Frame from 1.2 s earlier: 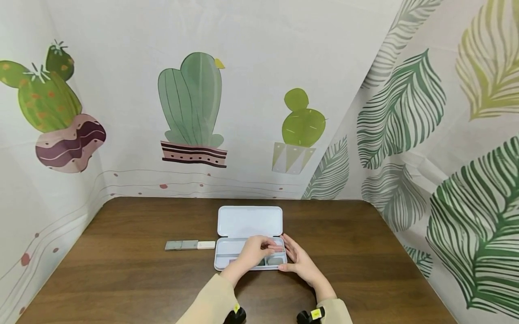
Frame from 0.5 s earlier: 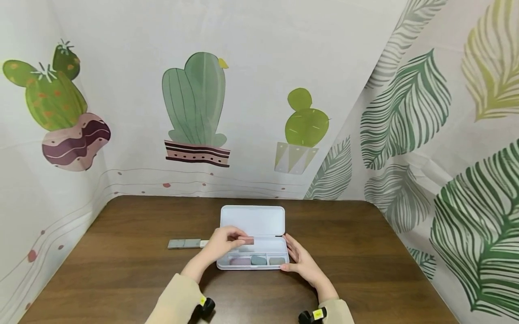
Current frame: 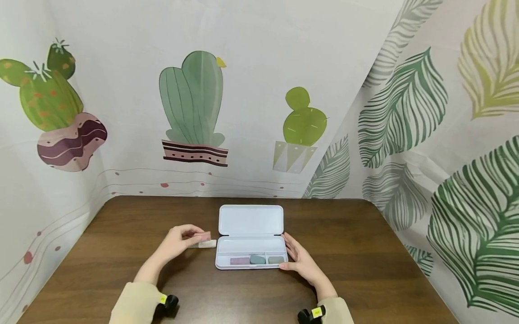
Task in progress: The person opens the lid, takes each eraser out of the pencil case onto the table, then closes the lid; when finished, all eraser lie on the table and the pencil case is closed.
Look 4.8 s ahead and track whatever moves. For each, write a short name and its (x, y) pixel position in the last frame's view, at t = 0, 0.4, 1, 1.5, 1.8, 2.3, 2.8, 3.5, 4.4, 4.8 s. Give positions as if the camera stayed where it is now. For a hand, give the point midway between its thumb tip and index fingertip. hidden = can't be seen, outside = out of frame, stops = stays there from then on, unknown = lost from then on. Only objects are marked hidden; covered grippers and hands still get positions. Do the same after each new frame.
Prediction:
pink eraser: (203, 236) (170, 236) (157, 242) stops
left hand: (204, 237) (171, 235) (156, 241) (158, 243) (159, 242) (160, 241) (163, 234) (204, 237) (236, 257) (239, 261)

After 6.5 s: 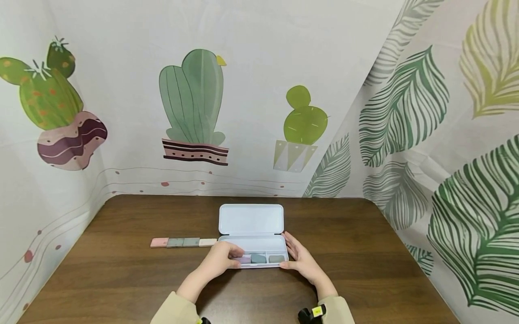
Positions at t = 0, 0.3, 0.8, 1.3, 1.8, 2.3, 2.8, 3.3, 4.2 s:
purple eraser: (242, 260) (242, 260) (241, 259) (241, 259) (241, 259) (239, 254) (218, 246) (203, 254) (206, 255)
left hand: (243, 260) (243, 259) (244, 260) (242, 262) (243, 261) (242, 254) (220, 245) (206, 253) (209, 254)

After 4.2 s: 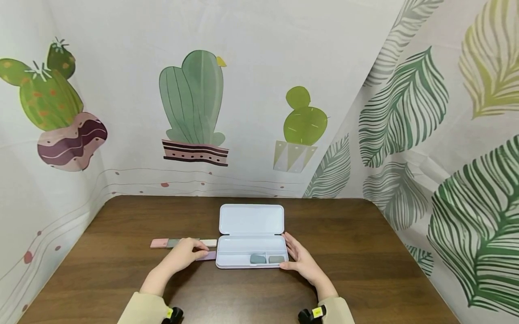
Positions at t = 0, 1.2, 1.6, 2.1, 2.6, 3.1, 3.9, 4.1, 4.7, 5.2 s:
left hand: (209, 254) (207, 252) (211, 247) (236, 248) (255, 259) (260, 261) stops

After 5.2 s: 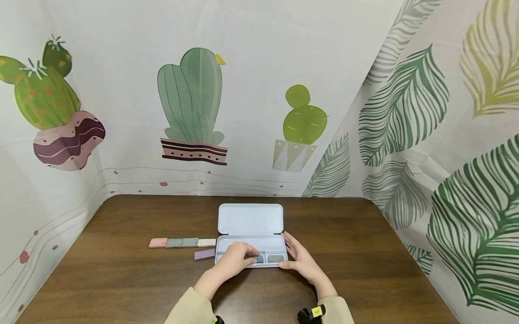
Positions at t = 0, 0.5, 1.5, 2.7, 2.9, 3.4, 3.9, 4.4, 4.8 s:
rounded blue eraser: (256, 259) (256, 259) (228, 249) (185, 255) stops
left hand: (259, 259) (258, 260) (230, 248) (188, 254) (188, 253) (189, 253) (195, 244) (226, 240) (254, 248)

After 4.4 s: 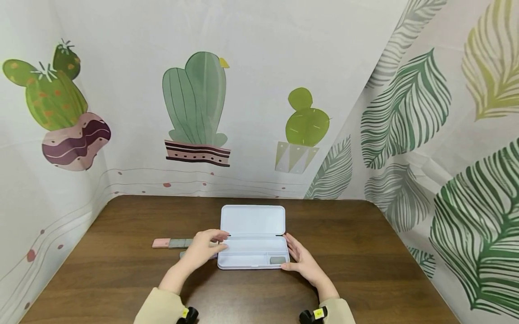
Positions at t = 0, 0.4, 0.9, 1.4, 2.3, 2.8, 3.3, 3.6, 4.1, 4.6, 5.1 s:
left hand: (229, 241) (256, 249) (275, 259) (281, 264) (281, 261) (280, 258) (280, 258) (281, 259) (282, 259) (282, 259) (275, 253)

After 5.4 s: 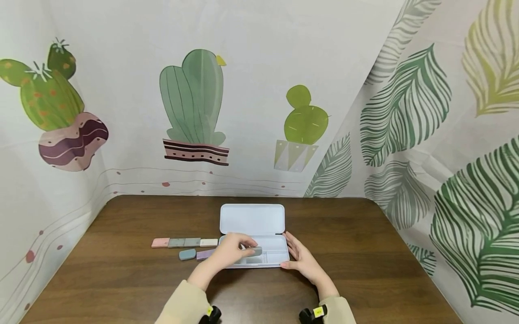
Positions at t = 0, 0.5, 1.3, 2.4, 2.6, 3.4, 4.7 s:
rounded grey-green eraser: (254, 251) (218, 248) (176, 249) (170, 253) (170, 253) (171, 253) hidden
left hand: (257, 250) (220, 247) (178, 248) (173, 251) (172, 250) (174, 248) (214, 212)

